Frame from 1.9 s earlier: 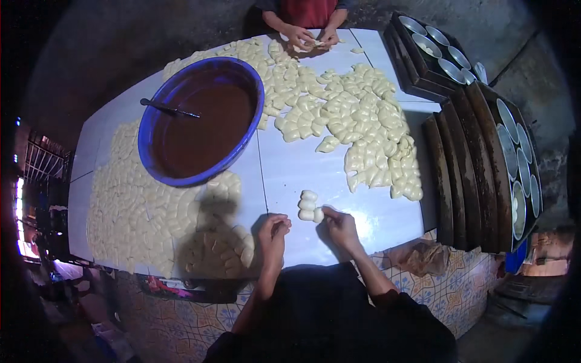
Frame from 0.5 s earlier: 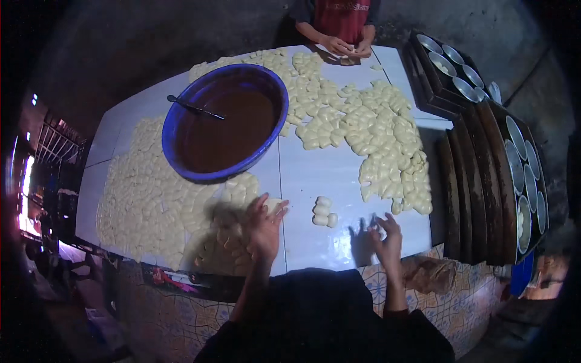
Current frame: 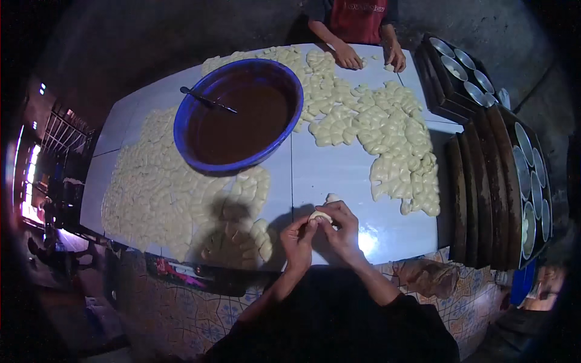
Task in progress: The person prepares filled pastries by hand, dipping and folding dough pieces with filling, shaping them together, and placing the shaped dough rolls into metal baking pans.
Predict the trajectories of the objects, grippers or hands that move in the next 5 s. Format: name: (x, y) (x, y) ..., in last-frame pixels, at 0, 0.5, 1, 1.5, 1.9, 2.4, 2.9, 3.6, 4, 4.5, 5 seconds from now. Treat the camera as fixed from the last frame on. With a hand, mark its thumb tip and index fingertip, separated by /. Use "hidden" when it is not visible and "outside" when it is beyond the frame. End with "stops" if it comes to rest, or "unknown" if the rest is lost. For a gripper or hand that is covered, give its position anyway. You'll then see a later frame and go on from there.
dough piece: (320, 217) (332, 194) (320, 193) (309, 192) (322, 211) (325, 216) (344, 206) stops
dough piece: hidden hidden hidden hidden hidden hidden hidden (339, 222) (327, 211) (323, 202) (272, 143)
left hand: (315, 222)/(313, 212) (263, 196)/(314, 182) (281, 129)/(277, 134) (272, 167)/(297, 173) (323, 219)/(320, 202) (329, 224)/(321, 208) (296, 209)/(296, 201) (330, 220)/(335, 213) (319, 214)/(315, 205) (279, 205)/(312, 194) (265, 121)/(267, 137)
right hand: (322, 217)/(320, 207) (321, 213)/(318, 185) (322, 207)/(325, 184) (321, 197)/(311, 196) (333, 214)/(329, 205) (332, 220)/(332, 208) (353, 213)/(350, 202) (352, 222)/(355, 195) (324, 215)/(322, 204) (313, 214)/(315, 178) (316, 202)/(330, 170)

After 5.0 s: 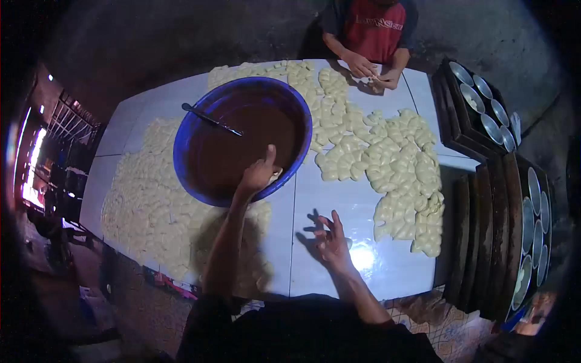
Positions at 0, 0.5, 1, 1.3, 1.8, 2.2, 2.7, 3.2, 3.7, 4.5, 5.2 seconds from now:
cluster of filled dough rolls: (336, 249) (336, 249) (336, 249) (336, 249) (336, 249) (336, 249) (327, 249) (417, 270) (517, 217) hidden hidden
dough piece: (275, 175) (308, 229) (317, 243) (320, 255) (316, 265) (313, 265) (318, 242) hidden hidden hidden hidden
dough piece: hidden hidden hidden hidden hidden hidden hidden hidden hidden (259, 265) (314, 259)
left hand: (270, 153)/(271, 166) (303, 239)/(301, 221) (317, 260)/(310, 241) (317, 259)/(318, 251) (311, 260)/(312, 260) (302, 262)/(297, 244) (311, 236)/(309, 224) (332, 231)/(335, 215) (356, 268)/(362, 264) (253, 280)/(240, 264) (316, 265)/(314, 258)
right hand: (316, 244)/(334, 210) (313, 244)/(314, 227) (329, 248)/(325, 242) (329, 254)/(329, 248) (318, 262)/(316, 254) (319, 268)/(308, 237) (332, 258)/(332, 227) (395, 262)/(396, 241) (526, 211)/(522, 203) (273, 273)/(269, 265) (322, 257)/(316, 249)

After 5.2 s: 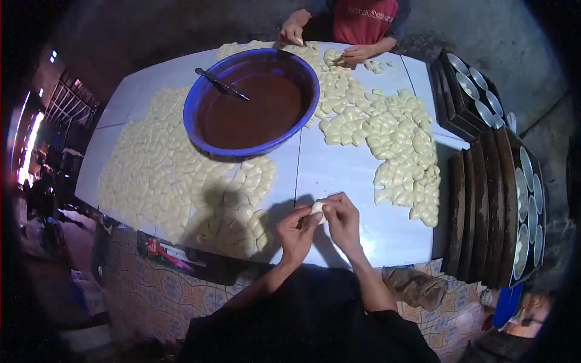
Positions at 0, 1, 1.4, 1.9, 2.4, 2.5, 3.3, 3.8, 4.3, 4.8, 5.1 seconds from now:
dough piece: (319, 211) (289, 142) (311, 195) (324, 223) (325, 213) (326, 213) (323, 209) stops
dough piece: hidden hidden hidden hidden hidden (235, 240) (322, 207) (339, 190) (290, 125) (316, 191) (326, 208)
left hand: (321, 216)/(319, 210) (281, 119)/(286, 128) (313, 205)/(310, 183) (320, 224)/(314, 221) (268, 231)/(263, 219) (249, 235)/(241, 224) (321, 207)/(323, 199) (264, 174)/(325, 168) (288, 105)/(289, 125) (317, 201)/(314, 178) (320, 210)/(321, 205)
right hand: (327, 206)/(321, 200) (320, 183)/(317, 169) (317, 208)/(314, 195) (326, 224)/(325, 209) (329, 216)/(331, 193) (321, 216)/(320, 196) (325, 208)/(322, 196) (333, 211)/(333, 170) (327, 191)/(338, 168) (324, 201)/(320, 189) (327, 210)/(325, 200)

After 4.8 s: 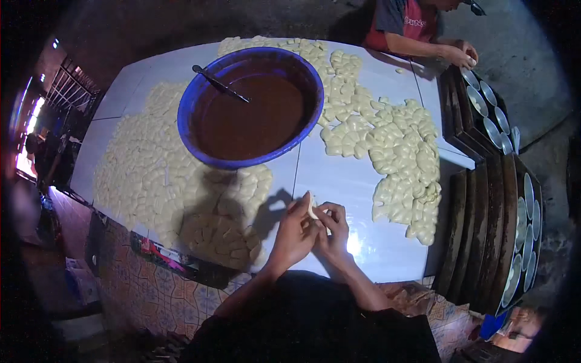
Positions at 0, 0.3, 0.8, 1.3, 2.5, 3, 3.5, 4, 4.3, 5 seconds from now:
dough piece: (313, 208) (323, 227) (320, 248) (323, 221) stops
dough piece: hidden hidden hidden (259, 251) (322, 215) (283, 139) (310, 199) (322, 229) (321, 248) (322, 229)
left hand: (313, 221)/(312, 196) (316, 229)/(318, 223) (314, 246)/(310, 231) (266, 261)/(258, 246) (276, 208)/(315, 201) (283, 111)/(286, 136) (311, 208)/(312, 188) (322, 229)/(319, 226) (320, 242)/(317, 219) (249, 260)/(239, 249)
right hand: (321, 219)/(318, 207) (323, 231)/(323, 221) (319, 249)/(314, 231) (282, 230)/(278, 223) (316, 226)/(312, 190) (319, 207)/(327, 183) (315, 214)/(317, 199) (323, 235)/(322, 225) (321, 242)/(315, 227) (263, 240)/(261, 234)

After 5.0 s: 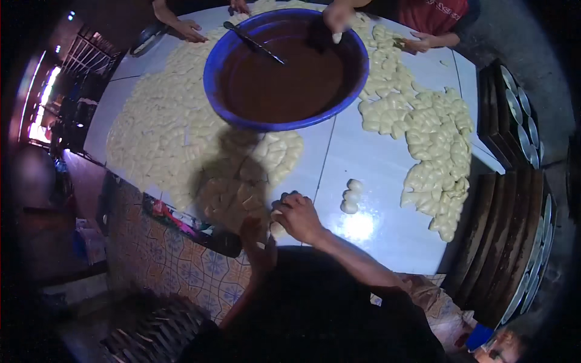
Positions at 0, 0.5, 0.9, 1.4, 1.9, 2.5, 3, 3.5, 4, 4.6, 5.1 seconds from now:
dough piece: (276, 229) (294, 224) (347, 224) (285, 196) (366, 225) (378, 193) (342, 100) (352, 167) (362, 209) (357, 228) (377, 199)
dough piece: (279, 211) (416, 207) (397, 213) stops
dough piece: hidden hidden hidden (427, 238) (396, 227) stops
left hand: (266, 233)/(258, 220) (293, 205)/(299, 203) (334, 207)/(337, 184) (259, 176)/(277, 165) (345, 220)/(349, 198) (283, 168)/(356, 171) (332, 81)/(326, 105) (332, 167)/(338, 160) (353, 218)/(355, 194) (347, 225)/(346, 211) (321, 197)/(322, 189)
right hand: (283, 212)/(283, 206) (415, 214)/(422, 205) (338, 228)/(347, 209) (420, 243)/(425, 231) (359, 217)/(363, 203) (361, 212)/(355, 165) (358, 183)/(367, 162) (390, 193)/(390, 183) (358, 218)/(358, 202) (355, 218)/(364, 202) (381, 204)/(386, 195)

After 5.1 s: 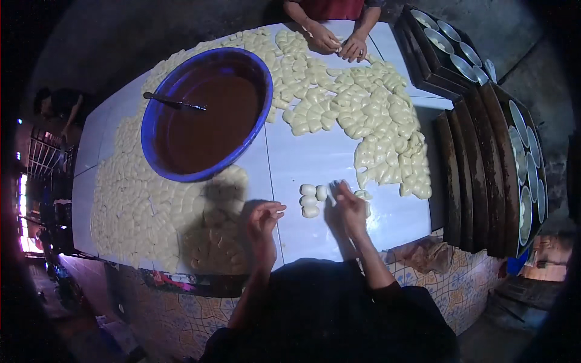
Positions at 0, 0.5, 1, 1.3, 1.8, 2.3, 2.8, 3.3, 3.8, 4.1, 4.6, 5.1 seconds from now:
dough piece: (363, 194) (363, 194) (363, 194) (363, 194) (363, 194) (363, 194) (363, 194) (363, 194) (335, 198) (300, 217) (273, 164) (274, 165)
dough piece: (366, 210) (324, 210) (302, 214) (250, 136) (254, 165) (301, 211) (315, 219) (324, 208) (324, 209) hidden hidden hidden
left hand: (275, 213)/(274, 206) (316, 224)/(313, 206) (283, 209)/(291, 204) (206, 137)/(240, 123) (220, 148)/(253, 146) (296, 218)/(296, 202) (315, 229)/(308, 220) (291, 218)/(290, 211) (305, 218)/(306, 206) (302, 221)/(300, 212) (216, 169)/(264, 151) (242, 148)/(270, 150)
right hand: (341, 195)/(345, 183) (327, 221)/(333, 205) (284, 225)/(278, 198) (301, 198)/(295, 161) (294, 185)/(285, 173) (308, 216)/(305, 206) (319, 225)/(318, 207) (329, 220)/(339, 199) (333, 209)/(334, 196) (306, 208)/(300, 201) (300, 215)/(299, 162) (307, 177)/(292, 168)

